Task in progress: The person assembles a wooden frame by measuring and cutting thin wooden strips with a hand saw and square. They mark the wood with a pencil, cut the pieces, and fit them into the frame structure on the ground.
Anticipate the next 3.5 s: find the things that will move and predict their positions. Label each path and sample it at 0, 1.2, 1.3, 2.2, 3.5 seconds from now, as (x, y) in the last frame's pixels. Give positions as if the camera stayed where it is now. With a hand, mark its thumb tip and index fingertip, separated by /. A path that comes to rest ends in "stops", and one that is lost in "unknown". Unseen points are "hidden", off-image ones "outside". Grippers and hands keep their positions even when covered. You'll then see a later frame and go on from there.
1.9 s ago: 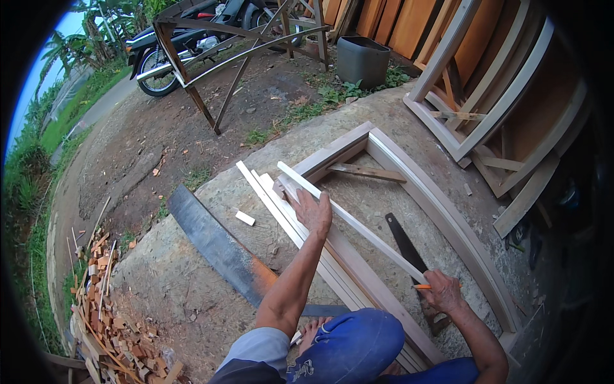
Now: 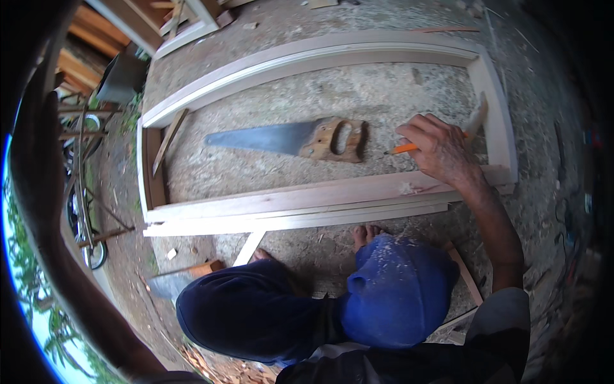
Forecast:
long thin pale wooden strip: hidden (205, 330) (209, 332) (247, 340) (236, 332)
orange pencil: (414, 146) (265, 282) (266, 292) (226, 255) (241, 270)
metal try square: hidden (269, 249) (276, 255) (231, 247) (243, 278)
right hand: (412, 144)/(402, 132) (260, 295)/(252, 278) (263, 300)/(253, 283) (226, 269)/(236, 267) (240, 281)/(248, 277)

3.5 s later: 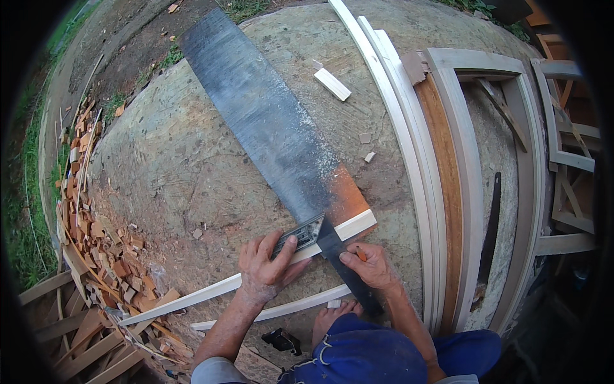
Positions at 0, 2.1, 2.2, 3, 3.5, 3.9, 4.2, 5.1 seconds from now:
long thin pale wooden strip: (238, 280) (239, 285) (237, 285) outside (240, 267) (253, 274) (254, 278) (259, 278)
orange pencil: (362, 254) hidden (363, 238) (486, 379) (482, 258) (365, 230) (359, 237) (356, 235)
metal try square: (328, 240) (332, 241) (332, 241) (492, 340) (477, 218) (328, 218) (314, 214) (303, 222)
left hand: (303, 260)/(293, 238) (302, 255)/(293, 232) (300, 252)/(291, 230) outside/(322, 362) (297, 236)/(293, 225) (299, 240)/(304, 231) (301, 241)/(305, 230) (312, 247)/(322, 228)
right hand: (340, 256)/(348, 261) (369, 270)/(360, 245) (366, 265)/(364, 238) outside/(466, 365) (466, 263)/(470, 233) (351, 240)/(349, 221) (339, 228)/(336, 219) (337, 227)/(329, 228)

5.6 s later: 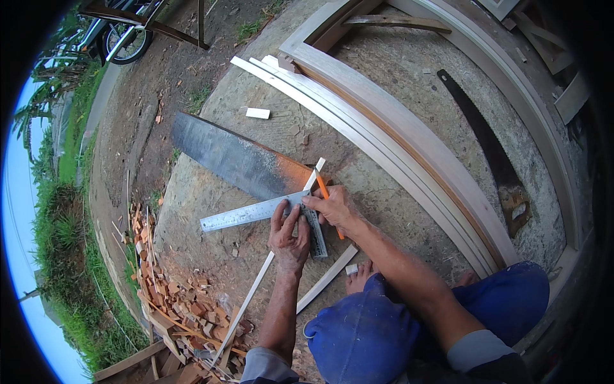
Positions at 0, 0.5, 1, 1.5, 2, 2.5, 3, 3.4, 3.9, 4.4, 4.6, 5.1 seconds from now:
long thin pale wooden strip: (271, 257) (272, 255) (272, 257) (272, 255) (272, 254) (266, 251) (200, 198) (216, 174) (208, 175) (196, 178) (205, 176) (264, 172)
orange pencil: (328, 199) (326, 175) (368, 162) (361, 161) (323, 196) (399, 192) (396, 213) (399, 228) (393, 221) stops
metal try square: (280, 205) (279, 206) (280, 206) (279, 205) (281, 203) (363, 143) (360, 170) (360, 176) stops
left hand: (303, 220)/(298, 208) (305, 211)/(300, 210) (307, 210)/(301, 209) (307, 210)/(302, 209) (305, 210)/(300, 207) (295, 207)/(291, 193) (275, 170)/(279, 159) (280, 172)/(286, 161) (297, 171)/(297, 160) (300, 169)/(299, 158) (297, 170)/(298, 159) (346, 168)/(350, 158)
right hand: (304, 200)/(308, 206) (327, 180)/(331, 176) (333, 184)/(323, 182) (326, 187)/(325, 185) (312, 200)/(319, 196) (386, 166)/(392, 158) (384, 189)/(390, 182) (387, 197)/(397, 191) (447, 151)/(441, 137) (505, 187)/(513, 175) (499, 192)/(507, 178) (448, 176)/(447, 151)

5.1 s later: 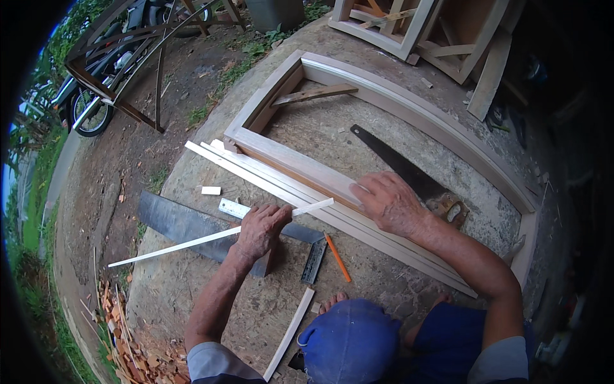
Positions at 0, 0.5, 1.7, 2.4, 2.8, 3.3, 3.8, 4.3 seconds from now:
long thin pale wooden strip: (223, 234) (247, 196) (180, 235) (170, 237) (163, 239) stops
hand saw with wooden handle: (414, 177) (414, 177) (414, 177) (424, 177) (410, 135) (285, 182) (260, 241) (268, 251)
left hand: (287, 223)/(288, 214) (301, 199)/(301, 190) (223, 229)/(229, 224) (228, 232)/(227, 223) (225, 229)/(223, 223) (225, 221)/(222, 222) stops
right hand: (368, 206)/(361, 186) (400, 206)/(408, 196) (413, 191)/(412, 183) (451, 221)/(452, 191) (450, 186)/(448, 172) (340, 263)/(353, 218) (334, 287)/(329, 257) (337, 294)/(334, 266)

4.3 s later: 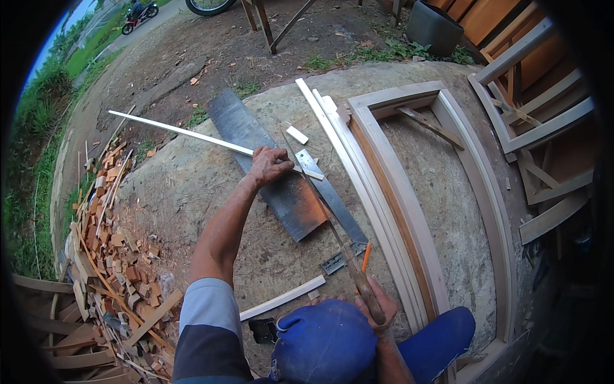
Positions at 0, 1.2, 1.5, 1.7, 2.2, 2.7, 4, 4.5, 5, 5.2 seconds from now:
hand saw with wooden handle: (331, 226) (328, 226) (328, 229) (326, 226) (319, 209) (319, 209) (337, 246) (339, 250) (330, 233) (330, 238)
right hand: (356, 299)/(369, 274) (352, 303)/(366, 278) (351, 304)/(367, 279) (351, 302)/(365, 277) (346, 287)/(358, 261) (346, 286)/(358, 260) (358, 317)/(373, 292) (355, 312)/(368, 286) (348, 300)/(362, 274) (350, 303)/(364, 276)

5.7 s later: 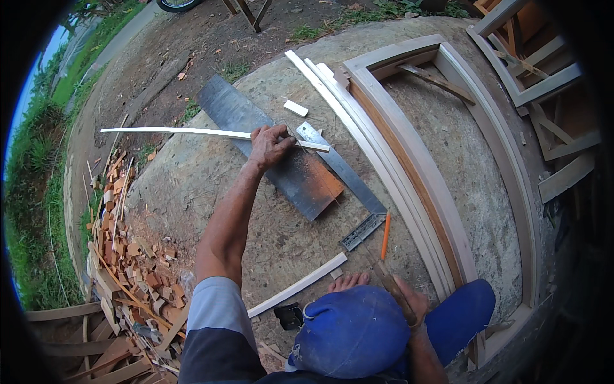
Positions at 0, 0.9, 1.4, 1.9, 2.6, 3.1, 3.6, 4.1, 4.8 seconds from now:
long thin pale wooden strip: (214, 132) (213, 132) (213, 133) (207, 133) (202, 159) (216, 137) (587, 163) (554, 249) (473, 235)
hand saw with wooden handle: (357, 233) (335, 199) (318, 173) (310, 164) (317, 165) (325, 157) stops
left hand: (293, 142)/(286, 142) (292, 142)/(286, 142) (292, 143)/(286, 143) (291, 144)/(284, 144) (274, 174)/(279, 160) (364, 196)/(369, 186) (488, 289)/(511, 291) (507, 197)/(522, 191) (451, 183)/(456, 183)
right hand: (382, 294)/(395, 268) (365, 265)/(375, 237) (350, 238)/(359, 211) (339, 232)/(349, 203) (355, 228)/(336, 220) (409, 193)/(409, 169) unknown

